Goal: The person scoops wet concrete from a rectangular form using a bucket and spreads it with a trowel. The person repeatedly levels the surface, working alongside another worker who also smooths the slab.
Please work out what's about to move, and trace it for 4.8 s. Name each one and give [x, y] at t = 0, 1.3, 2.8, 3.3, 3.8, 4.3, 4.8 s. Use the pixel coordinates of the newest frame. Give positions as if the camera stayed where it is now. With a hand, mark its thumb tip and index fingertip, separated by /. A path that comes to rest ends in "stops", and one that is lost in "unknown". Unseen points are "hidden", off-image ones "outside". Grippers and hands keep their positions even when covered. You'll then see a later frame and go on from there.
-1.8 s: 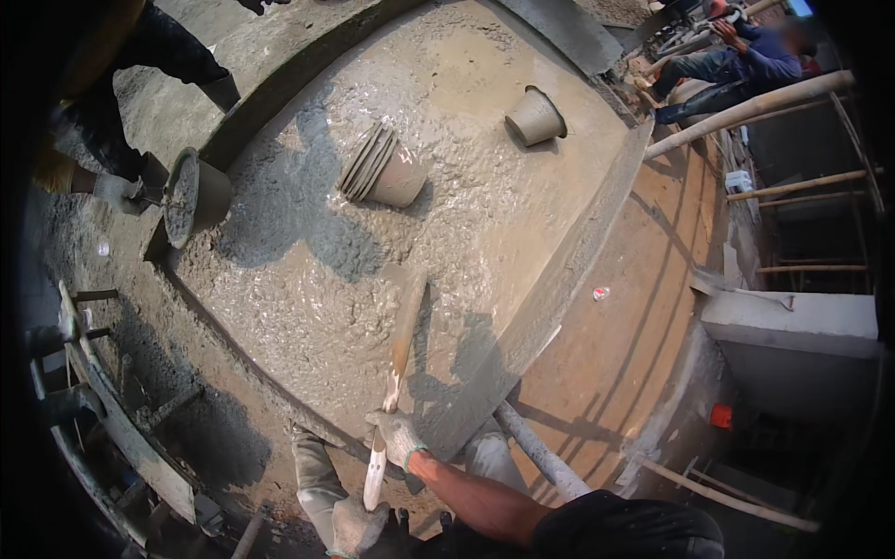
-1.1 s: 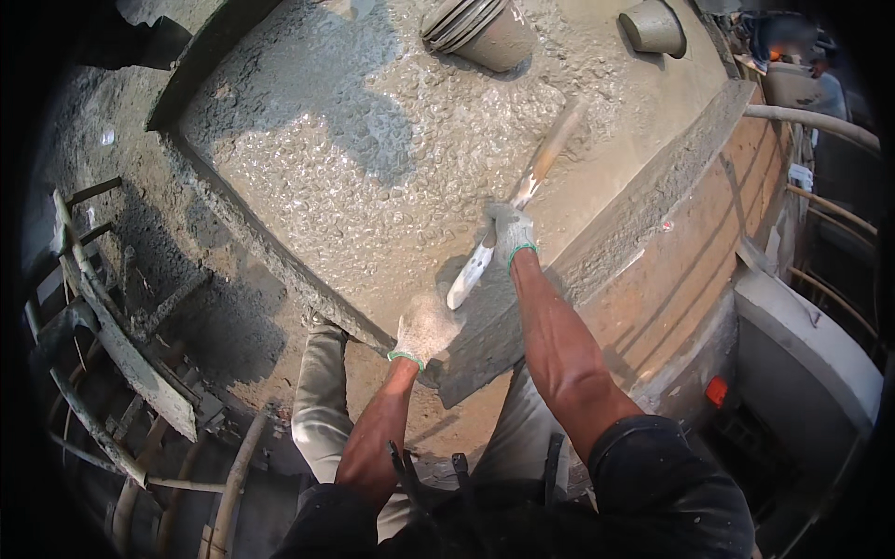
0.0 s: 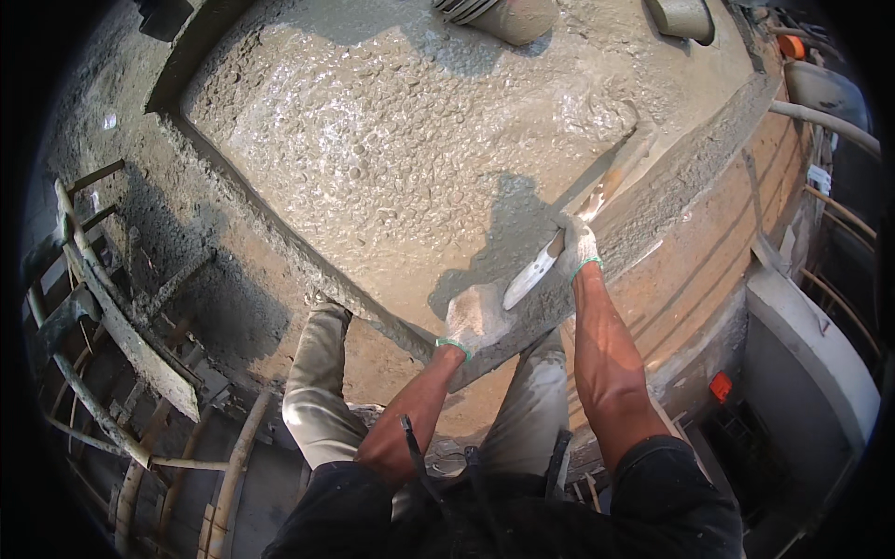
wooden-handled hoe: [590, 207] [771, 286] [665, 314] stops
cement-coated bucket with orange marks: hidden hidden [425, 114] [418, 141] [331, 232] [527, 266] [646, 117]
reddish bucket with white patches: [506, 14] [506, 14] [472, 121] [456, 133] [477, 144] [481, 151] [481, 151]
left hand: [510, 313]/[504, 297] [555, 232]/[527, 203] [477, 139]/[463, 149] [435, 144]/[424, 151] [366, 287]/[347, 269] [594, 252]/[584, 259] [635, 158]/[635, 155]
right hand: [558, 213]/[555, 215] [747, 301]/[746, 305] [469, 119]/[485, 105] [443, 138]/[461, 114] [433, 155]/[443, 137] [567, 232]/[556, 232] [677, 107]/[684, 107]

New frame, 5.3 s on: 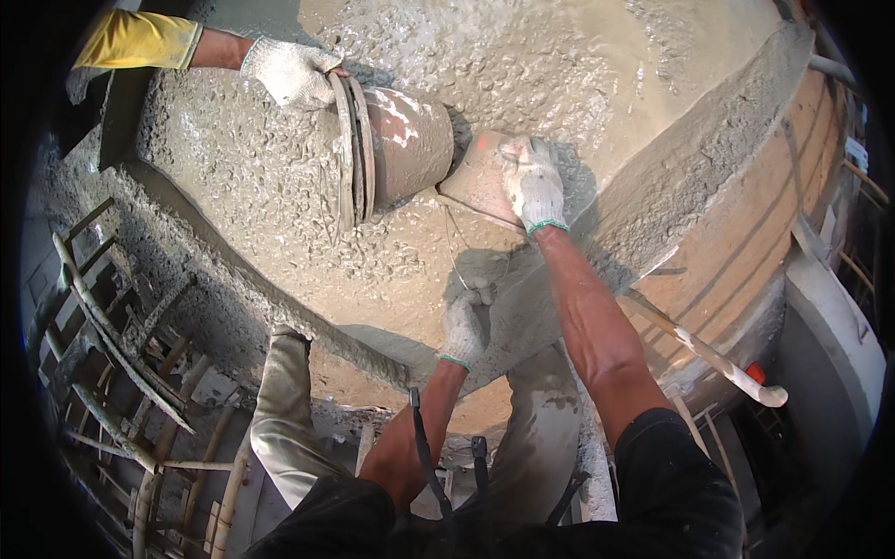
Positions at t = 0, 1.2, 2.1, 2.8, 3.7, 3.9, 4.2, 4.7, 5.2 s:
cement-coated bucket with orange marks: [487, 179] [154, 466] [135, 455] hidden hidden hidden hidden hidden hidden
cement-coated bucket with orange specks: hidden hidden hidden outside [465, 67] [471, 256] [435, 290] [338, 324] [357, 325]
reddish bucket with white patches: [397, 145] [397, 145] [397, 145] [397, 145] [465, 71] [499, 247] [479, 272] [402, 284] [403, 288]
left hand: [480, 296]/[483, 287] [147, 498]/[159, 496] [127, 357]/[106, 348] [228, 143]/[217, 125] [473, 104]/[459, 105] [496, 258]/[488, 257] [474, 308]/[464, 308] [389, 309]/[398, 304] [417, 315]/[425, 314]
right hand: [503, 155]/[516, 136] [423, 346]/[431, 324] [400, 379]/[408, 363] [452, 363]/[452, 352] [475, 267]/[493, 247] [487, 300]/[498, 287] [474, 339]/[473, 334] [413, 334]/[418, 328] [424, 334]/[428, 328]

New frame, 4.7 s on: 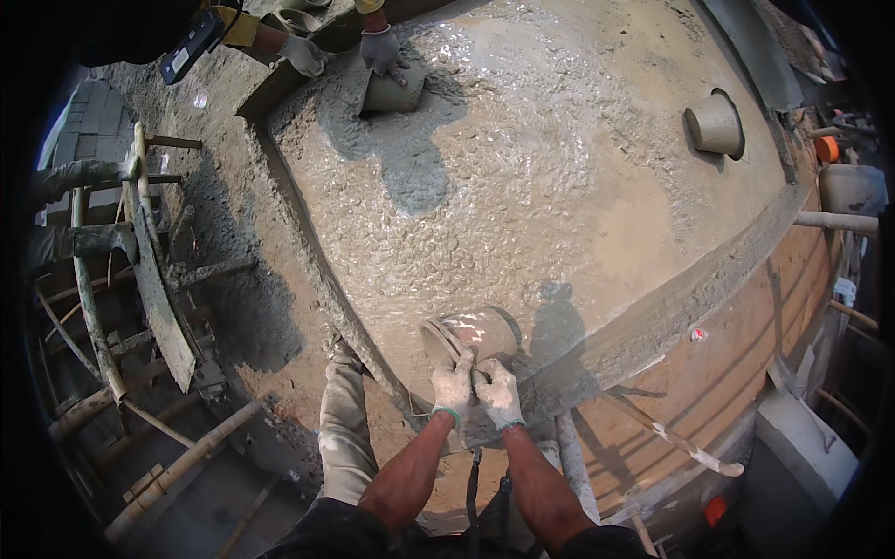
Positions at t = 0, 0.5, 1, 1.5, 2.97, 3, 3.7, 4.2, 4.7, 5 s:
cement-coated bucket with orange specks: [445, 344] [447, 354] [448, 348] [426, 363] [632, 267] [635, 267] [511, 319] [534, 322] [365, 389] [176, 389]
reddish bucket with white patches: [477, 340] [463, 341] [474, 340] [484, 303] hidden hidden hidden [559, 151] stops
left hand: [468, 352]/[468, 354] [478, 366]/[478, 370] [475, 356]/[474, 367] [388, 368]/[400, 366] [623, 281]/[621, 287] [621, 285]/[618, 291] [502, 352]/[502, 352] [541, 348]/[537, 355] [338, 426]/[344, 430] [134, 406]/[156, 428]
right hand: [479, 375]/[482, 372] [482, 379]/[485, 377] [477, 379]/[483, 374] [518, 287]/[528, 287] [655, 246]/[670, 242] [655, 246]/[670, 242] [527, 290]/[534, 287] [590, 396]/[588, 394] [564, 446]/[564, 452] [536, 389]/[535, 388]

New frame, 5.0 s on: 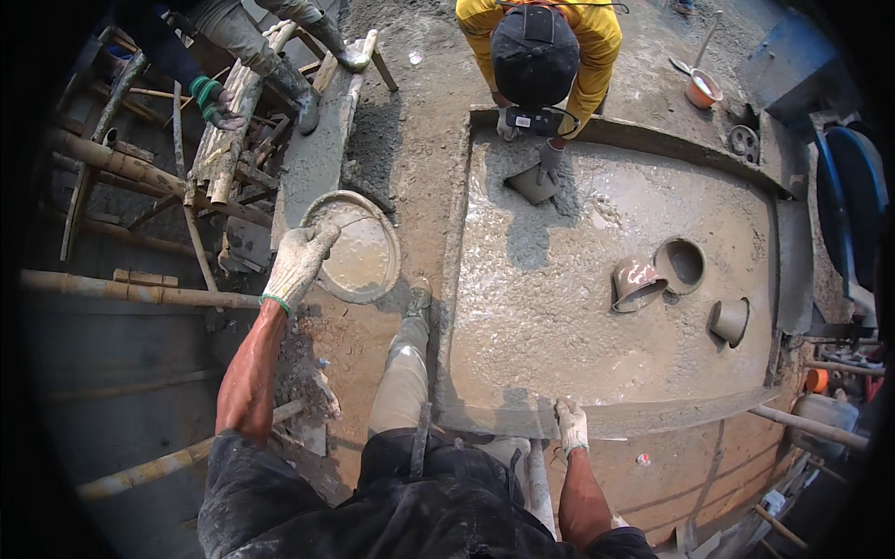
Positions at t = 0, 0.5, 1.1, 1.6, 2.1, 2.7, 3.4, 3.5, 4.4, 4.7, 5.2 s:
cement-coated bucket with orange specks: [351, 247] [293, 202] hidden hidden hidden hidden hidden hidden hidden hidden hidden
reddish bucket with white patches: [638, 284] [638, 284] [639, 286] [585, 365] [618, 405] [612, 325] [546, 330] [556, 325] [342, 210] [317, 185] [401, 212]
left hand: [335, 230]/[320, 258] [253, 170]/[235, 181] [623, 289]/[612, 282] [551, 341]/[546, 342] [616, 369]/[609, 365] [580, 328]/[575, 336] [533, 338]/[538, 343] [540, 341]/[545, 349] [321, 199]/[322, 211] [284, 190]/[281, 195] [510, 281]/[502, 261]
right hand: [560, 404]/[557, 405] [551, 460]/[552, 463] [526, 411]/[522, 409] [587, 389]/[574, 384] [640, 431]/[633, 425] [631, 329]/[645, 330] [570, 343]/[575, 345] [572, 389]/[574, 392] [559, 394]/[557, 394] [546, 430]/[547, 429] [630, 432]/[629, 448]

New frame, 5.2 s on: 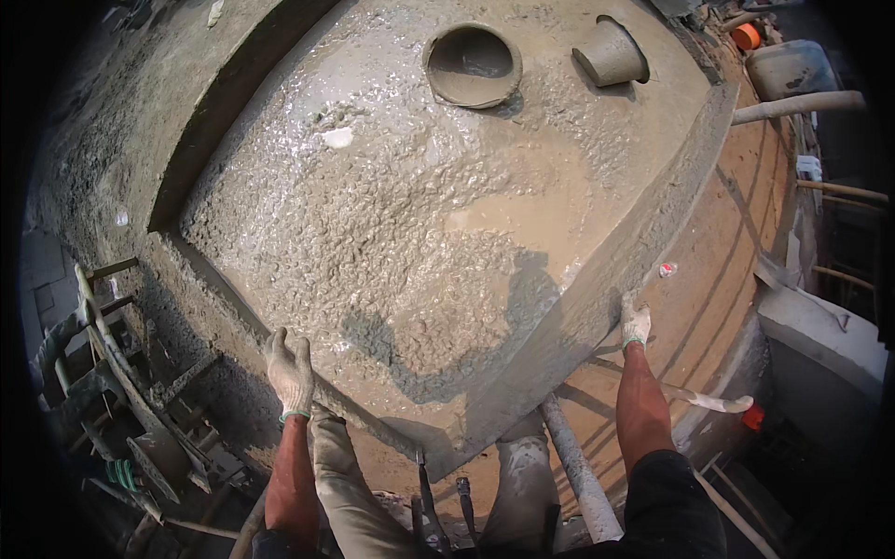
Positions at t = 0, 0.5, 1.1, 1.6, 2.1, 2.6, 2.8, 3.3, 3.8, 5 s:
grey cement-coated bucket: [473, 66] [463, 57] [501, 81] [517, 88] [473, 205] [509, 262] [530, 286] [537, 228] [441, 331] [195, 542]
left hand: [303, 342]/[280, 331] [498, 53]/[463, 57] [504, 134]/[498, 127] [497, 95]/[489, 84] [426, 221]/[416, 217] [510, 269]/[499, 271] [543, 287]/[536, 287] [540, 254]/[543, 263] [437, 382]/[442, 381] [209, 526]/[231, 523]
right hand: [624, 293]/[641, 301] [616, 284]/[618, 292] [625, 281]/[625, 288] [627, 281]/[628, 283] [624, 284]/[628, 288] [626, 273]/[636, 270] [577, 267]/[586, 260] [561, 195]/[580, 186] [458, 297]/[473, 288] [484, 413]/[490, 412]

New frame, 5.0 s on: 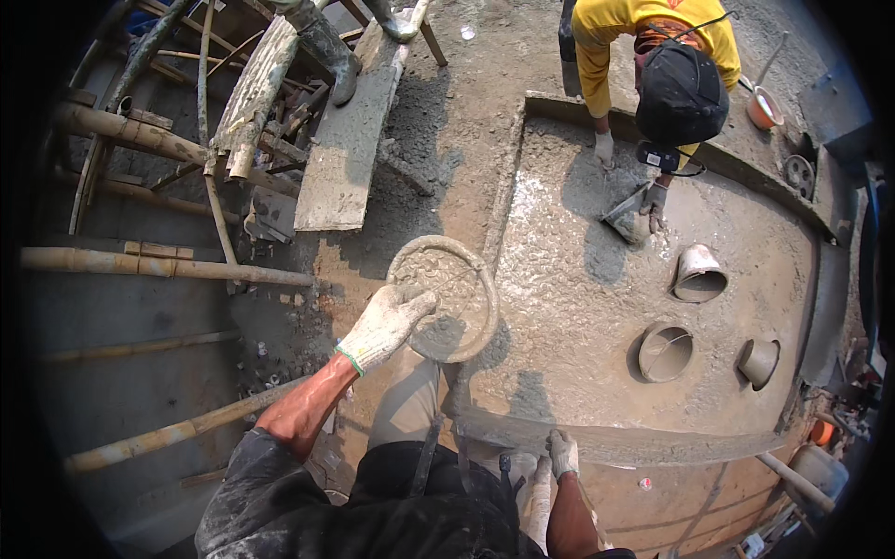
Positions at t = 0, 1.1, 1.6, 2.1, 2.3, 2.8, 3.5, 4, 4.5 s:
grey cement-coated bucket: [441, 299] [397, 179] hidden hidden hidden hidden hidden hidden hidden
grey cement-coated bucket: [664, 352] [691, 363] [707, 397] [696, 396] [667, 393] [619, 342] [620, 391] [511, 303] [327, 172]
left hand: [434, 297]/[433, 314] [469, 242]/[455, 222] [617, 384]/[612, 382] [605, 392]/[603, 392] [643, 394]/[643, 396] [539, 366]/[542, 370] [540, 397]/[540, 401] [378, 283]/[366, 303] [284, 154]/[276, 163]
right hand: [552, 431]/[548, 434] [638, 354]/[657, 355] [588, 414]/[593, 405] [587, 407]/[583, 399] [663, 427]/[656, 426] [600, 347]/[606, 355] [581, 465]/[577, 464] [546, 437]/[546, 433] [560, 478]/[553, 479]

